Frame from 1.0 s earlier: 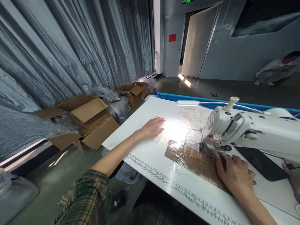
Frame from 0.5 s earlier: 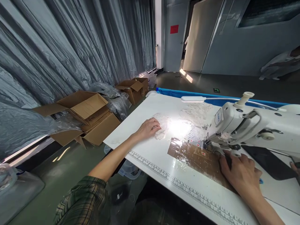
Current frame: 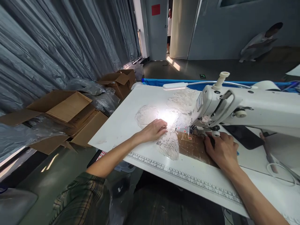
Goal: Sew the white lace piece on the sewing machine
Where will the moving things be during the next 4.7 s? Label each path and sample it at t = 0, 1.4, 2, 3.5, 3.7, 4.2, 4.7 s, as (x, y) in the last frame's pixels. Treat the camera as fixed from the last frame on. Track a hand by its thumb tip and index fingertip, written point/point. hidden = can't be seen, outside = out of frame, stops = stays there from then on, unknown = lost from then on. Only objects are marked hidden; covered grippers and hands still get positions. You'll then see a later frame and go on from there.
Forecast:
white lace piece: (169, 143) (182, 134) (183, 135) (189, 134) stops
left hand: (167, 131)/(168, 131) (187, 118)/(191, 117) (187, 144)/(189, 139) (187, 142)/(187, 142) (187, 142)/(187, 142) (186, 142)/(187, 138) (186, 142)/(187, 138)
right hand: (208, 139)/(208, 135) (193, 141)/(192, 142) (194, 143)/(193, 141) (198, 144)/(190, 136) (197, 147)/(188, 143) stops

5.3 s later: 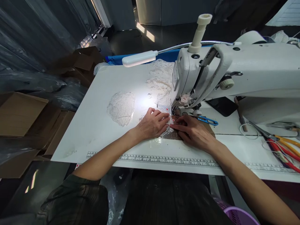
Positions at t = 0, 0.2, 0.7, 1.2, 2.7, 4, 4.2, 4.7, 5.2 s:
white lace piece: (164, 127) (164, 126) (164, 126) (165, 125) (166, 120) (163, 116) (163, 116) (164, 115) (163, 112)
left hand: (168, 126)/(171, 121) (168, 124)/(171, 120) (169, 123)/(172, 119) (169, 123)/(172, 119) (169, 121)/(172, 118) (170, 122)/(172, 119) (170, 121)/(172, 118) (170, 121)/(172, 118) (171, 119)/(172, 115)
right hand: (179, 131)/(170, 128) (178, 130)/(169, 127) (180, 127)/(173, 123) (179, 127)/(172, 123) (187, 121)/(180, 118) (180, 128)/(171, 122) (180, 128)/(170, 122) (180, 128)/(171, 123) (179, 125)/(172, 120)

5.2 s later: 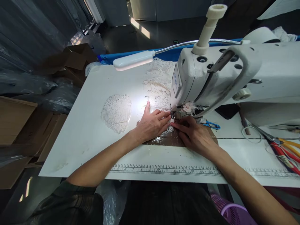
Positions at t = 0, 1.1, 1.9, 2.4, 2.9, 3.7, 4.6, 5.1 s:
white lace piece: (162, 116) (163, 110) (163, 110) (163, 111) (163, 111) (159, 104) stops
blue thread snips: (211, 125) (211, 125) (211, 125) (211, 125) (207, 121) (179, 117) (173, 116) (174, 120)
left hand: (171, 124)/(172, 120) (170, 125)/(171, 125) (173, 123)/(171, 125) (170, 129)/(171, 126) (165, 128)/(167, 132) (171, 121)/(171, 107) (169, 120)/(168, 104) (170, 127)/(171, 108)
right hand: (180, 130)/(172, 124) (191, 123)/(186, 118) (182, 127)/(174, 120) (188, 125)/(178, 121) (210, 129)/(205, 122) (180, 121)/(183, 120) (173, 118)/(177, 117) (175, 124)/(176, 124)

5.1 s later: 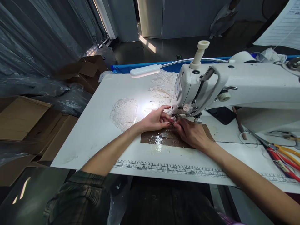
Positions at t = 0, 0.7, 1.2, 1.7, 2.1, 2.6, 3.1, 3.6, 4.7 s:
white lace piece: (165, 107) (165, 112) (165, 112) (165, 112) (165, 113) (166, 114) (165, 112) (166, 111) (164, 108)
blue thread snips: (175, 123) (210, 122) stops
left hand: (171, 128)/(173, 111) (172, 128)/(173, 127) (173, 127)/(174, 126) (174, 124)/(173, 125) (173, 126)/(173, 128) (170, 129)/(173, 129) (171, 130)/(171, 129) (171, 131)/(171, 128) (170, 128)/(172, 121)
right hand: (176, 125)/(177, 126) (185, 124)/(183, 126) (186, 127)/(182, 125) (184, 126)/(180, 125) (181, 130)/(174, 123) (186, 129)/(178, 122) (182, 132)/(173, 127) (180, 131)/(174, 126) unknown

